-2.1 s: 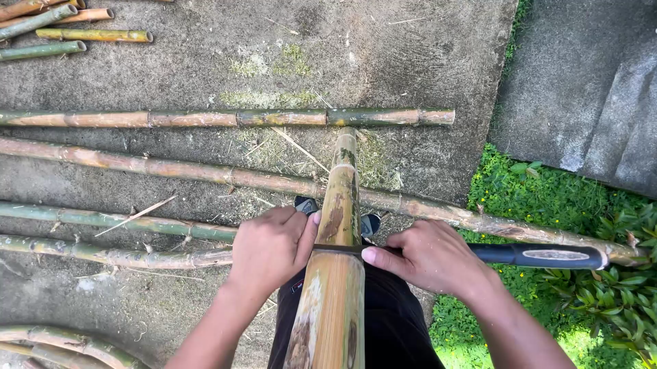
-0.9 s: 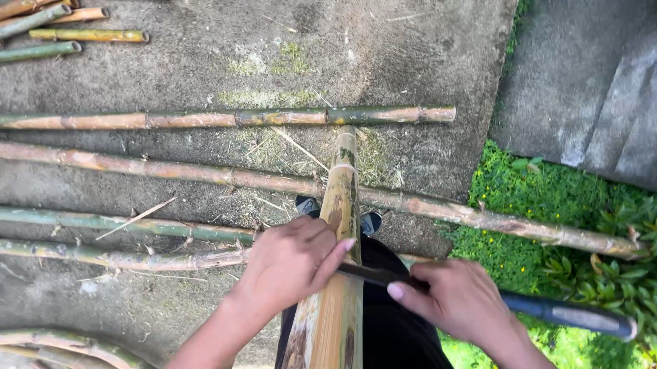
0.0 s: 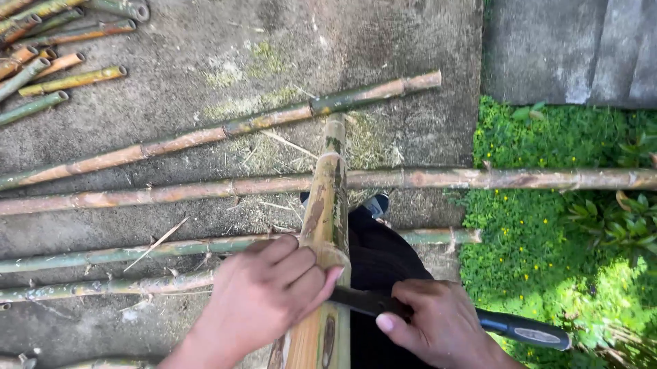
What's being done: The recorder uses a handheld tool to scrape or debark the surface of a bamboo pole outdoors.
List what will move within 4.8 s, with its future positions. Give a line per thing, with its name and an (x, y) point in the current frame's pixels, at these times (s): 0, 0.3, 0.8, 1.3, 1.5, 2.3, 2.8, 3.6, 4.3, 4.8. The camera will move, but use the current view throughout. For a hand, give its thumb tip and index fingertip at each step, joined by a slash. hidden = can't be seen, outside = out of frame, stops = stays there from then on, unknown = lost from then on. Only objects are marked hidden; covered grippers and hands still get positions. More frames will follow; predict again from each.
long knife with blue-black handle: (431, 313) (422, 280) (426, 295) (430, 322) (412, 271) (408, 282) (404, 275) (414, 318) (425, 328) (422, 330)
left hand: (338, 268)/(306, 287) (331, 223)/(311, 230) (339, 235)/(310, 248) (352, 260)/(318, 272) (344, 217)/(320, 225) (349, 222)/(326, 229) (344, 222)/(330, 225) (366, 263)/(349, 266) (358, 281)/(337, 286) (366, 273)/(344, 280)
right hand: (377, 313)/(411, 310) (368, 266)/(396, 278) (375, 285)/(398, 293) (383, 312)/(408, 318) (370, 266)/(393, 280) (369, 277)/(382, 285) (367, 266)/(382, 279) (377, 320)/(389, 323) (377, 329)/(395, 331) (378, 328)/(390, 328)

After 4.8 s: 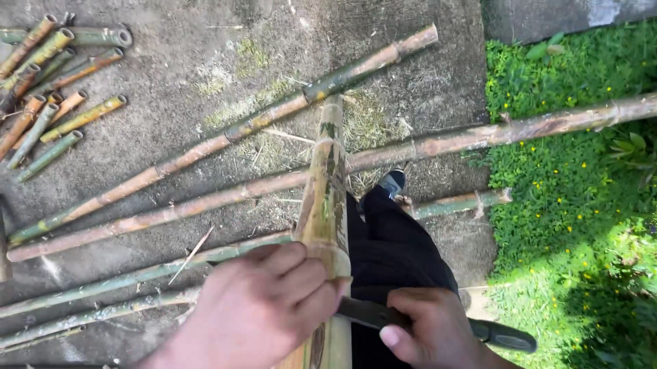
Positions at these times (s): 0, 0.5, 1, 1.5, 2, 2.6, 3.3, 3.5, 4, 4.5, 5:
long knife with blue-black handle: (421, 322) (405, 256) (402, 258) (429, 316) (431, 315) (412, 303) (396, 262) (418, 329) (410, 306) (400, 294) (399, 309)
left hand: (335, 274)/(309, 285) (325, 202)/(310, 210) (336, 222)/(325, 216) (357, 267)/(338, 274) (357, 257)/(330, 270) (357, 248)/(336, 251) (348, 199)/(334, 202) (357, 269)/(348, 271) (353, 245)/(340, 244) (345, 229)/(331, 224) (355, 255)/(349, 252)
right hand: (380, 318)/(404, 312) (360, 247)/(381, 257) (365, 252)/(380, 260) (384, 316)/(400, 315) (382, 311)/(400, 312) (375, 293)/(385, 297) (357, 247)/(366, 259) (375, 317)/(380, 322) (366, 293)/(376, 304) (357, 273)/(363, 287) (357, 297)/(359, 301)

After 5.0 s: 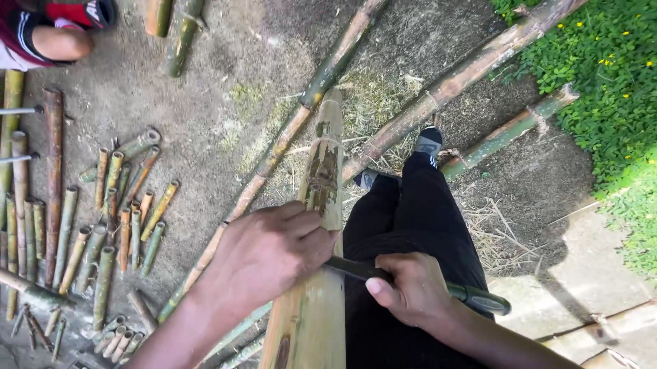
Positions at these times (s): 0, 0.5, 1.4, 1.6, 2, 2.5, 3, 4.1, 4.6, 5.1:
long knife with blue-black handle: (406, 282) (395, 244) (415, 304) (401, 270) (415, 309) (407, 300) (412, 311) (401, 236) (418, 289) (417, 233)
left hand: (318, 250)/(309, 250) (317, 194)/(304, 200) (324, 265)/(321, 263) (320, 226)/(311, 228) (332, 257)/(319, 258) (338, 252)/(319, 253) (337, 258)/(323, 263) (331, 177)/(316, 186) (340, 235)/(316, 245) (331, 174)/(320, 183)
right hand: (367, 283)/(387, 283) (353, 235)/(373, 241) (380, 302)/(395, 303) (362, 263)/(376, 269) (377, 300)/(399, 317) (367, 295)/(385, 302) (370, 304)/(386, 310) (358, 221)/(374, 227) (371, 283)/(395, 287) (366, 214)/(387, 228)

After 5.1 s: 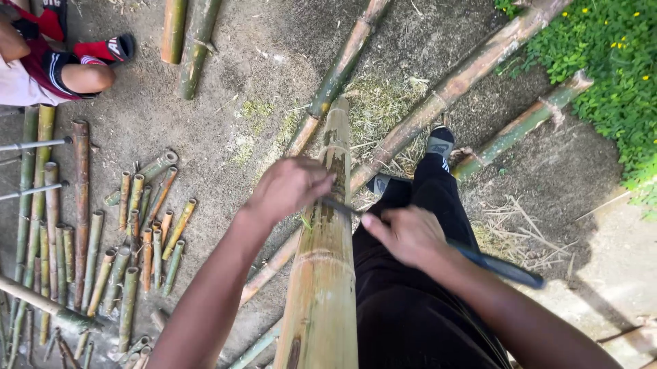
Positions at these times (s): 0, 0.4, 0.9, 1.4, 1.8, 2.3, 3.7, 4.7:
long knife with blue-black handle: (416, 237) (420, 246) (407, 188) (383, 292) (382, 243) (377, 175) (338, 241) (366, 149)
left hand: (330, 181)/(319, 190) (328, 198)/(315, 213) (333, 158)/(322, 167) (247, 280)/(235, 305) (257, 249)/(253, 270) (279, 185)/(282, 197) (228, 257)/(230, 277) (285, 160)/(289, 170)
right hand: (365, 220)/(388, 235) (372, 240)/(396, 246) (362, 182)/(389, 190) (348, 292)/(396, 279) (341, 256)/(390, 241) (338, 187)/(386, 186) (321, 256)/(372, 239) (334, 161)/(378, 154)

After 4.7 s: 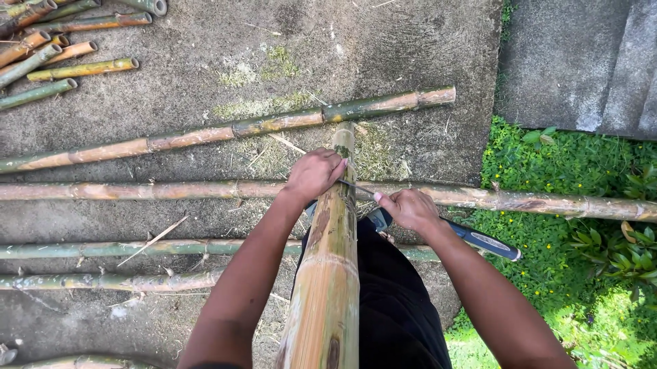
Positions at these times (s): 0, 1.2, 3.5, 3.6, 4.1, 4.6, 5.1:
long knife with blue-black handle: (411, 212) (424, 252) (413, 271) (414, 278) (427, 277) (416, 237) (406, 201)
thick pale scraped bamboo pole: (332, 242) (332, 242) (317, 251) (316, 242) stops
left hand: (345, 161)/(334, 168) (327, 204)/(310, 213) (252, 312)/(244, 317) (291, 302)/(280, 294) (375, 204)/(361, 208) (367, 170)/(353, 172) (362, 155)/(348, 158)
right hand: (375, 196)/(403, 219) (375, 244)/(400, 257) (390, 264)/(401, 270) (385, 274)/(403, 283) (386, 273)/(404, 286) (381, 226)/(388, 238) (375, 191)/(381, 204)

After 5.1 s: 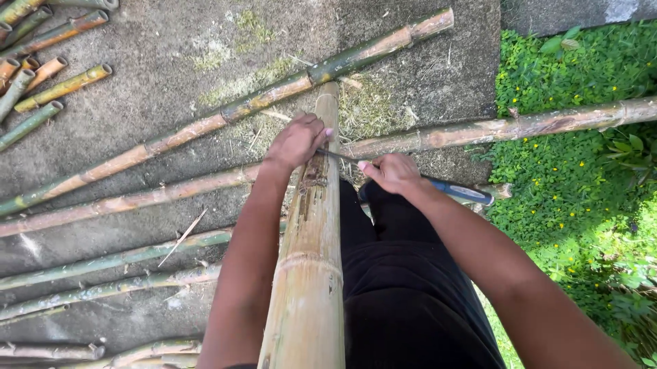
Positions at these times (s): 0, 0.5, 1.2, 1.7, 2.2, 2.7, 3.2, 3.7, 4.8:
long knife with blue-black handle: (395, 172) (395, 226) (387, 199) (383, 155) (408, 228) (389, 202) (381, 168) (386, 167) (397, 205)
left hand: (331, 135)/(320, 139) (315, 189)/(298, 196) (316, 156)/(301, 167) (320, 124)/(307, 131) (302, 189)/(287, 200) (311, 166)/(292, 176) (315, 136)/(302, 144) (306, 138)/(297, 140) (293, 165)/(283, 179)
right hand: (359, 167)/(373, 175) (349, 226)/(370, 225) (344, 192)/(359, 193) (343, 152)/(366, 159) (351, 232)/(380, 234) (346, 197)/(368, 207) (341, 162)/(368, 175) (336, 165)/(364, 174) (344, 201)/(370, 210)

